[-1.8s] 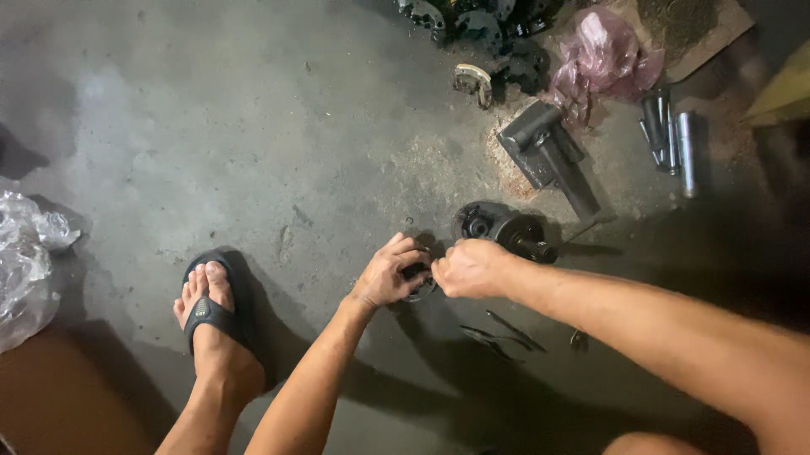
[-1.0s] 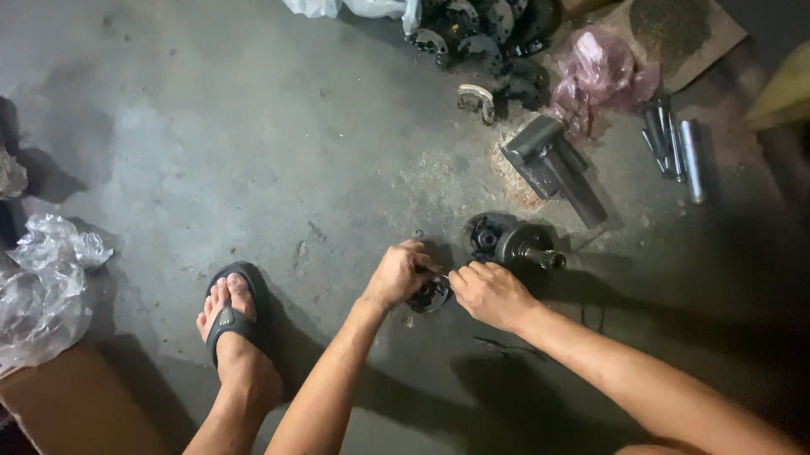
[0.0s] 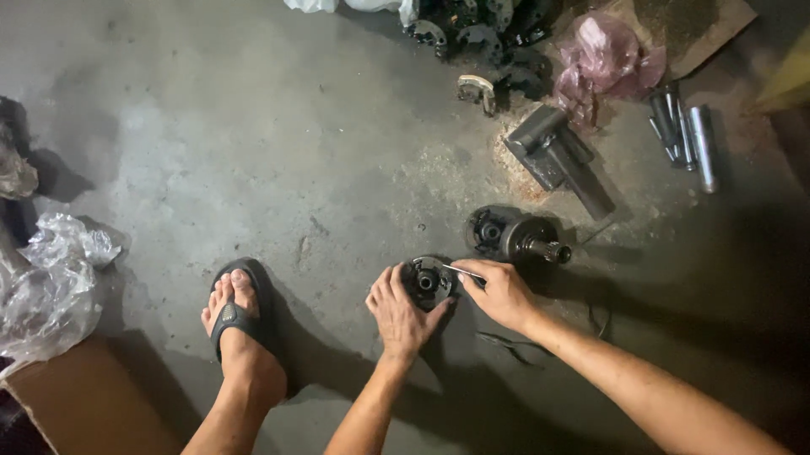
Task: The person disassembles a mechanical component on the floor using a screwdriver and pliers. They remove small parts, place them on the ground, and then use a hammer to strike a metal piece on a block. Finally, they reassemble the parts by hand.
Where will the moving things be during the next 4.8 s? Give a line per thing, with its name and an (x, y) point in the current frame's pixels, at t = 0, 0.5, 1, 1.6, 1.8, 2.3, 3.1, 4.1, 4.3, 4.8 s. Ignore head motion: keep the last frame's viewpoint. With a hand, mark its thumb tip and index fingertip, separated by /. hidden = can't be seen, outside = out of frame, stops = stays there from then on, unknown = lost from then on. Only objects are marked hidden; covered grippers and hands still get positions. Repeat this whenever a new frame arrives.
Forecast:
round metal clutch hub plate: (427, 282) (424, 279) (432, 288) (432, 289) (430, 292) (431, 297) (438, 293) (443, 284) (439, 282) (440, 297)
screwdriver with bulky black handle: (472, 276) (458, 273) (456, 275) (453, 277) (458, 280) (475, 288) (501, 301) (515, 292) stops
left hand: (448, 301)/(397, 263) (411, 279)/(403, 250) (424, 273)/(419, 260) (426, 274)/(420, 264) (423, 273)/(422, 262) (422, 277)/(424, 267) (421, 226)/(421, 213) (432, 280)/(428, 274) (435, 284)/(431, 274) (436, 284)/(434, 277)
right hand: (462, 275)/(457, 262) (451, 270)/(445, 259) (449, 271)/(438, 263) (445, 276)/(436, 266) (442, 278)/(436, 267) (447, 280)/(434, 271) (496, 303)/(496, 293) (461, 301)/(462, 298) (458, 295)/(458, 292) (466, 308)/(465, 297)

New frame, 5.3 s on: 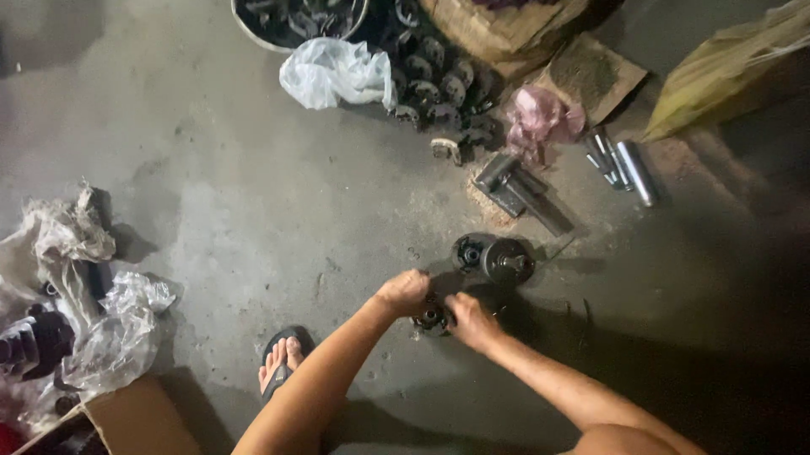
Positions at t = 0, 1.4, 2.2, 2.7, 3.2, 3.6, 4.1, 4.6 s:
round metal clutch hub plate: (432, 316) (425, 297) (424, 299) (424, 301) (420, 301) (426, 307) stops
left hand: (426, 301)/(417, 296) (415, 322)/(417, 322) (418, 320)/(417, 317) (407, 258)/(408, 250) (404, 301)/(400, 278) (400, 303)/(405, 280) (393, 299)/(403, 277) (398, 301)/(400, 275)
right hand: (457, 323)/(452, 309) (461, 300)/(461, 293) (459, 300)/(460, 295) (458, 297)/(460, 294) (434, 302)/(437, 282) (439, 298)/(443, 286) (439, 298)/(443, 285) (430, 295)/(435, 283)

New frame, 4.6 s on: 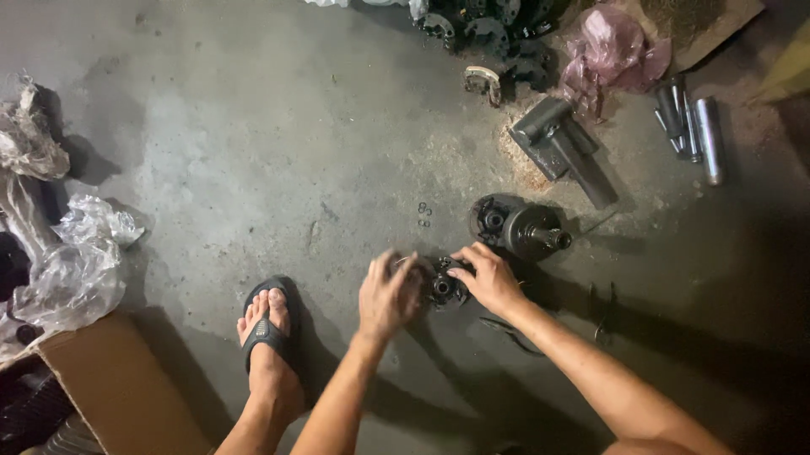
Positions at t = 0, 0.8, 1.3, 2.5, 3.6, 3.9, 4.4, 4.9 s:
dark curved clutch shoe: (461, 267) (463, 269) (470, 264) (482, 272) (480, 264) (489, 268) hidden hidden
left hand: (414, 280)/(419, 251) (455, 335)/(455, 312) (447, 294)/(442, 276) (446, 285)/(435, 267) (448, 257)/(455, 259) (420, 221)/(417, 214) (408, 269)/(420, 245) (413, 270)/(410, 252)
right hand: (451, 272)/(457, 258) (454, 270)/(456, 260) (462, 265)/(474, 257) (472, 276)/(477, 265) (470, 271)/(483, 256) (483, 277)/(493, 264) (453, 292)/(452, 270) (448, 294)/(439, 279)

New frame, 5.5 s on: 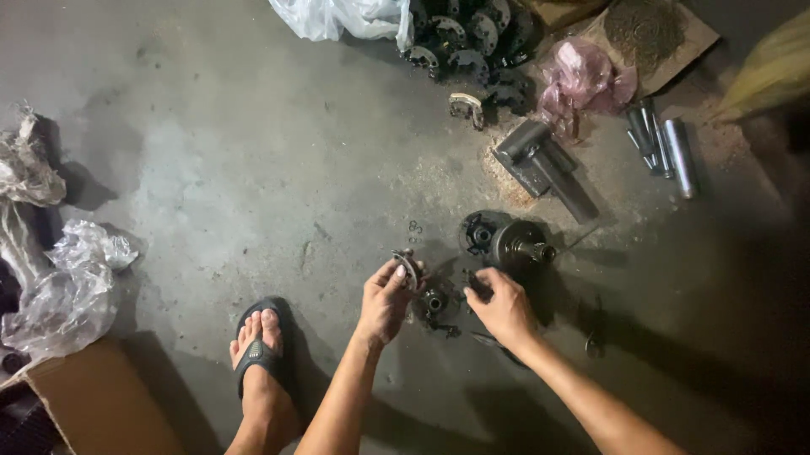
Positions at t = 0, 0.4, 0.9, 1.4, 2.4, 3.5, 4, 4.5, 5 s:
curved metal clutch shoe: (409, 269) (435, 290) (437, 305) (429, 299) (460, 169) stops
dark curved clutch shoe: (477, 284) (451, 281) (447, 305) hidden hidden hidden hidden hidden hidden
dark curved clutch shoe: (447, 330) (447, 330) hidden hidden (420, 318) (443, 297) (490, 275) (498, 263) (485, 226)
left hand: (402, 269)/(410, 257) (426, 284)/(442, 262) (441, 284)/(456, 280) (433, 278)/(444, 286) (443, 322)/(415, 316) (445, 311)/(432, 298) (400, 244)/(393, 234) (446, 205)/(440, 196) (464, 220)/(471, 205)
right hand: (469, 289)/(479, 275) (448, 289)/(449, 273) (456, 305)/(441, 290) (445, 301)/(430, 282) (434, 275)/(431, 261) (449, 291)/(446, 284) (487, 268)/(482, 264) (509, 253)/(492, 248) (481, 223)/(480, 230)

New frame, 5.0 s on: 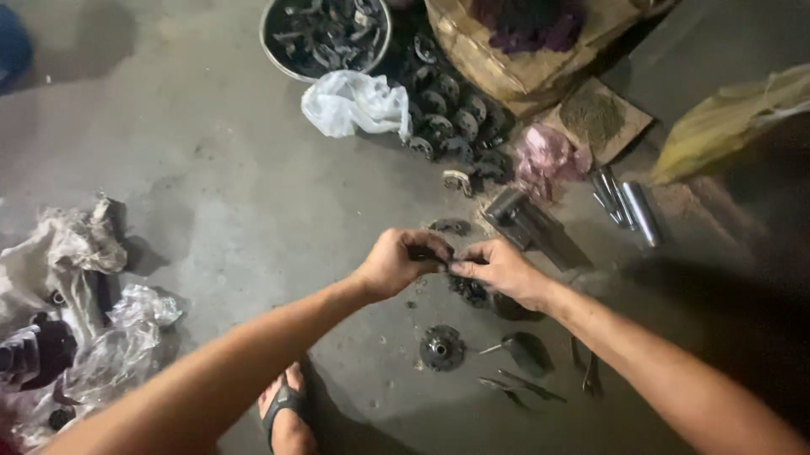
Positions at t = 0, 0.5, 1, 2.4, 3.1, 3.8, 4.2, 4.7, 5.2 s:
round metal clutch hub plate: (442, 348) (442, 348) (442, 348) (442, 348) (442, 348) (442, 348) (442, 348) (442, 348) (411, 344)
dark curved clutch shoe: (457, 268) (417, 242) (413, 249) (374, 281) (436, 225) hidden hidden hidden hidden
left hand: (441, 265)/(445, 253) (395, 256)/(398, 258) (405, 276)/(400, 274) (359, 286)/(365, 286) (348, 321)/(348, 317) (366, 299)/(366, 290) (353, 321)/(355, 308) (342, 335)/(344, 326) (354, 345)/(365, 348)
right hand: (455, 268)/(456, 273) (412, 257)/(416, 228) (408, 260)/(421, 254) (379, 290)/(385, 273) (439, 222)/(438, 221) (373, 269)/(380, 289) (411, 282)/(404, 274) (422, 322)/(421, 315) (436, 354)/(429, 350)

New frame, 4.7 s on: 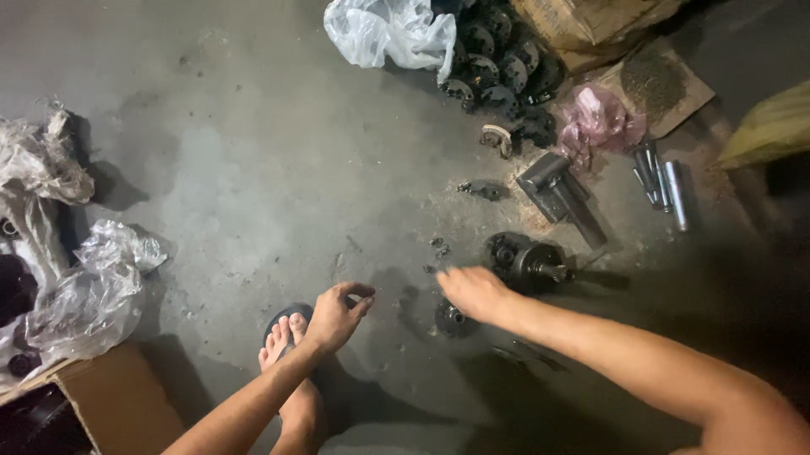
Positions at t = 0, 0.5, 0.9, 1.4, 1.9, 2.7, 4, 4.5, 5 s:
round metal clutch hub plate: (454, 318) (436, 312) (390, 319) (386, 325) (385, 326) (381, 314) (392, 337) (379, 336) (374, 339)
left hand: (369, 300)/(370, 290) (380, 310)/(387, 312) (342, 269)/(408, 277) (334, 272)/(407, 278) (334, 273)/(398, 287) (326, 278)/(377, 278) (362, 288)/(393, 301) (349, 295)/(383, 306) (352, 301)/(380, 313)
right hand: (451, 292)/(450, 284) (467, 326)/(460, 322) (420, 347)/(421, 335) (409, 320)/(398, 302) (411, 321)/(396, 307) (399, 341)/(401, 330) (382, 318)/(381, 309) (412, 263)/(417, 262) (438, 253)/(430, 248)

